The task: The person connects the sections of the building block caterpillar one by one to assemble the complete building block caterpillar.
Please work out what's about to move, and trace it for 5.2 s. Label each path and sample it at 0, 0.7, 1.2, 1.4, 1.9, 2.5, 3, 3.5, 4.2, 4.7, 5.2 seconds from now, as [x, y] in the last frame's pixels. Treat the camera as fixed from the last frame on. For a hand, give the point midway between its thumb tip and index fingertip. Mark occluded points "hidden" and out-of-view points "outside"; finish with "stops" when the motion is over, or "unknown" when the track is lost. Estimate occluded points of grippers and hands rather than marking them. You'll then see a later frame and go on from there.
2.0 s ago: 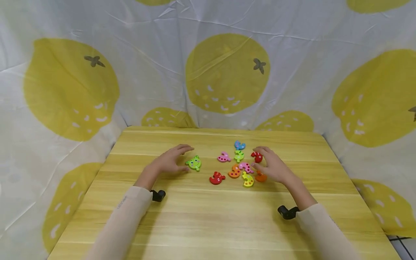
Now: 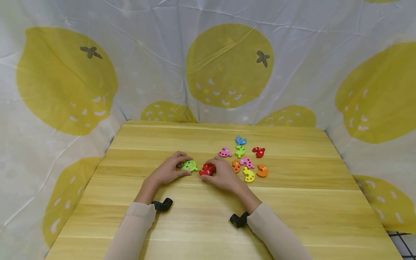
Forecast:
red caterpillar segment: [207, 170] [202, 168] [201, 169] [201, 170] [201, 170] stops
orange spotted caterpillar segment: [236, 167] [236, 167] [236, 167] [236, 167] [236, 167] [235, 167] [234, 168] [232, 169] [225, 169] [216, 169] [209, 169]
right hand: [198, 171] [193, 169] [193, 171] [192, 171] [192, 171] [215, 164] [230, 167] [227, 170] [216, 170] [208, 170] [202, 170]

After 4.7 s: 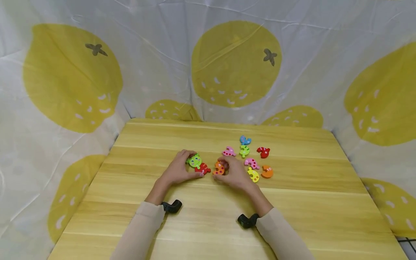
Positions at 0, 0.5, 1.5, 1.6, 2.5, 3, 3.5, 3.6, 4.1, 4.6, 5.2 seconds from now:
orange spotted caterpillar segment: [220, 169] [212, 169] [210, 171] [209, 173] [204, 173] stops
pink spotted caterpillar segment: [229, 152] [229, 152] [229, 152] [229, 152] [227, 155] [226, 156] [225, 157] [223, 158] [214, 161] [211, 166] [210, 167]
right hand: [211, 169] [205, 169] [204, 169] [206, 165] [221, 157] [221, 155] [219, 158] [216, 159] [208, 163] [204, 166] [204, 167]

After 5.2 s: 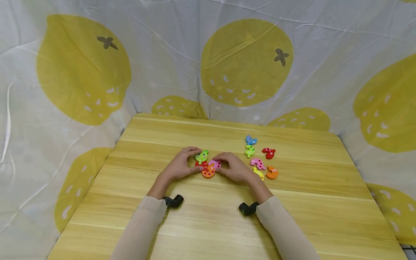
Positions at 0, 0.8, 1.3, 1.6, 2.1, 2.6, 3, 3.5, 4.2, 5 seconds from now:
green striped caterpillar segment: [250, 151] [249, 152] [250, 150] [249, 151] [248, 153] [238, 156] [227, 158] [221, 158] stops
right hand: [210, 165] [236, 150] [244, 151] [243, 153] [241, 155] [230, 158] [220, 161] [214, 160] [215, 162] [228, 159]

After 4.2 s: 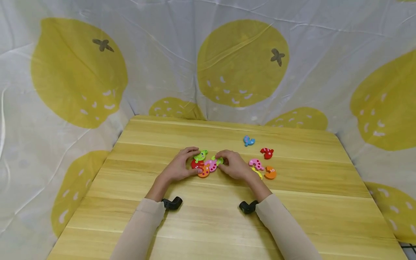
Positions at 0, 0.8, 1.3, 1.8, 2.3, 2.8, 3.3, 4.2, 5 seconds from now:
blue caterpillar segment: [249, 141] [249, 141] [249, 141] [249, 141] [249, 141] [249, 141] [249, 140] [244, 149] [235, 159]
right hand: [213, 163] [226, 159] [246, 163] [264, 167] [263, 170] [260, 156] [245, 140] [238, 147] [228, 158]

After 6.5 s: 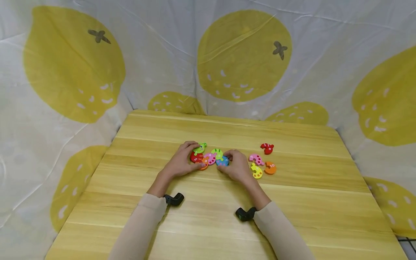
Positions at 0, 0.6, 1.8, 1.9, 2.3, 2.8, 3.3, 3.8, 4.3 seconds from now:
yellow spotted caterpillar segment: [257, 171] hidden [248, 175] [246, 174] [240, 171] [232, 164] [228, 164] stops
right hand: [216, 162] [230, 159] [242, 177] [240, 175] [233, 172] [225, 164] [219, 164] [218, 165] [223, 164]

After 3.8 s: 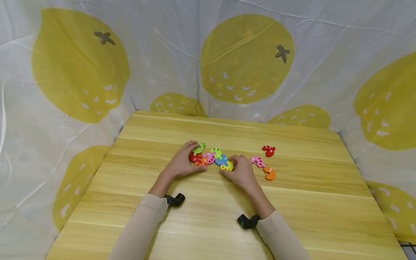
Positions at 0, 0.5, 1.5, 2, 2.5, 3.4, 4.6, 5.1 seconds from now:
red caterpillar segment: [268, 150] [268, 150] [268, 150] [269, 150] [268, 152] [237, 157] [234, 161] [234, 161]
right hand: [220, 166] [225, 166] [250, 163] [263, 150] [262, 152] [231, 158] [229, 163] [245, 163]

